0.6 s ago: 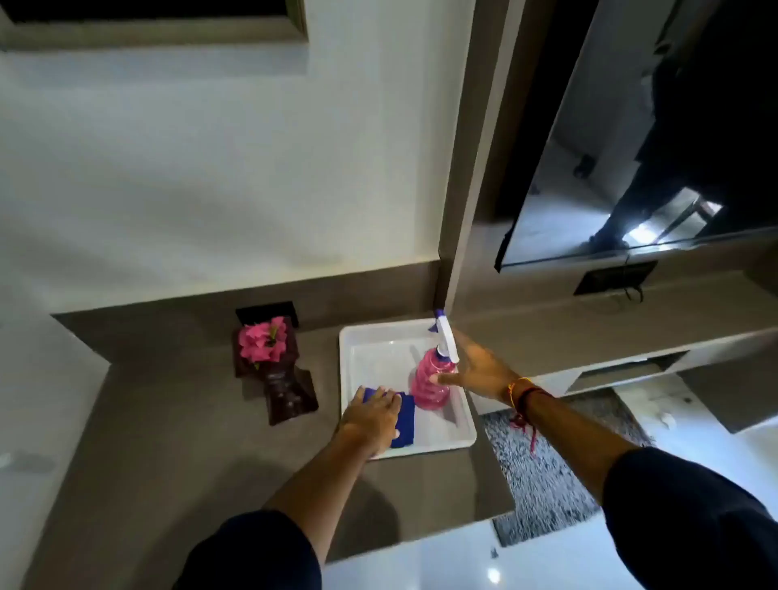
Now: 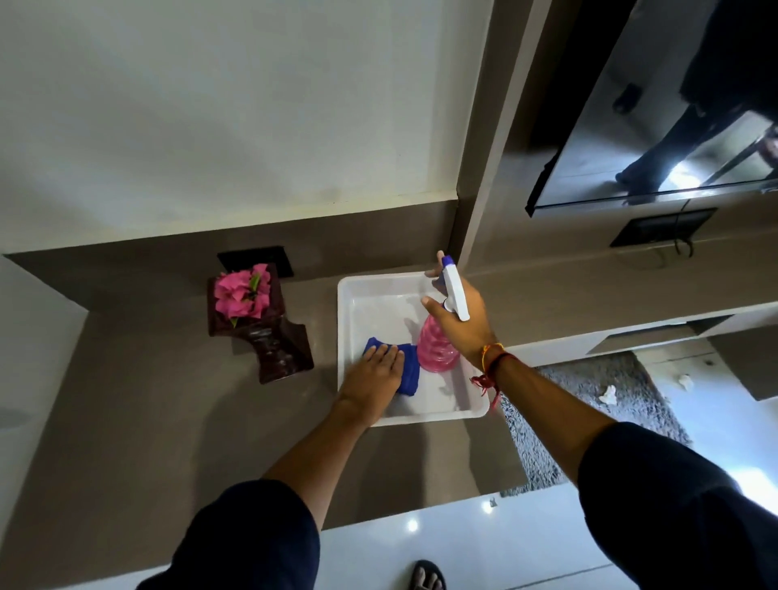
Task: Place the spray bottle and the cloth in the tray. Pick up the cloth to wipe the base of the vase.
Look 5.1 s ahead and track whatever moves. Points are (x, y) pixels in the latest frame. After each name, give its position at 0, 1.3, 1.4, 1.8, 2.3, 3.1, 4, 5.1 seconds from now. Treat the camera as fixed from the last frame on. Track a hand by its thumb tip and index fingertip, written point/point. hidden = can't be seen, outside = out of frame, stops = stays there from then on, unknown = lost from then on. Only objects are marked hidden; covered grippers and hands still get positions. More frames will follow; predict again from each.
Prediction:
pink spray bottle: (441, 328) (318, 464) (326, 446) (427, 336) (441, 331) stops
blue cloth: (396, 366) (224, 431) (238, 422) (310, 381) (313, 368) (252, 405) (246, 337) (250, 382)
left hand: (385, 381)/(399, 345) (210, 450)/(212, 431) (224, 440)/(225, 418) (286, 399)/(293, 375) (295, 396)/(299, 365) (243, 398)/(249, 400) (269, 337)/(214, 336) (245, 392)/(247, 370)
right hand: (427, 300)/(436, 274) (264, 409)/(273, 405) (285, 391)/(290, 383) (410, 299)/(424, 270) (424, 309)/(448, 281) (266, 312)/(262, 251) (251, 332)/(268, 292) (253, 336)/(277, 292)

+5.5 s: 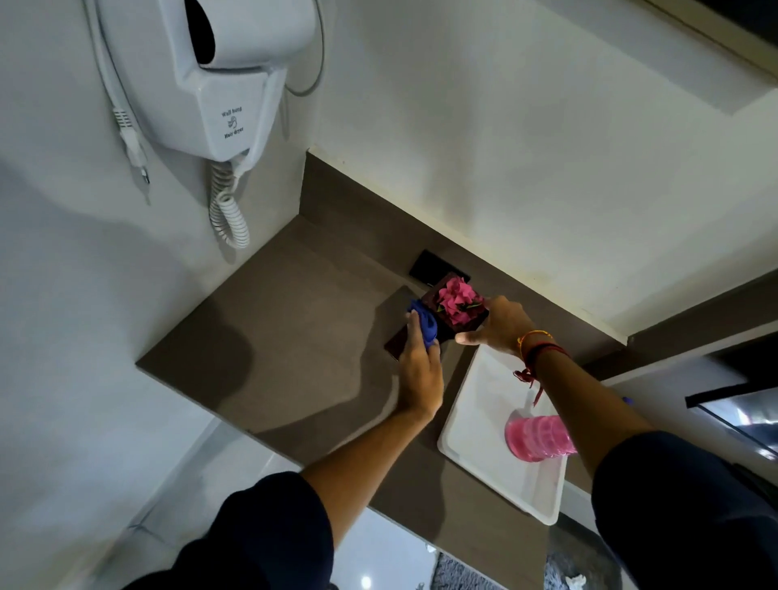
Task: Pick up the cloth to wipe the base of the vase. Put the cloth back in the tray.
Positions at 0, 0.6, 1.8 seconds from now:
blue cloth: (424, 322) (406, 355) (505, 424)
left hand: (433, 344)/(414, 314) (387, 385)/(424, 363) (490, 421)/(493, 385)
right hand: (454, 340)/(473, 320) (456, 338)/(471, 317) (513, 433)/(512, 418)

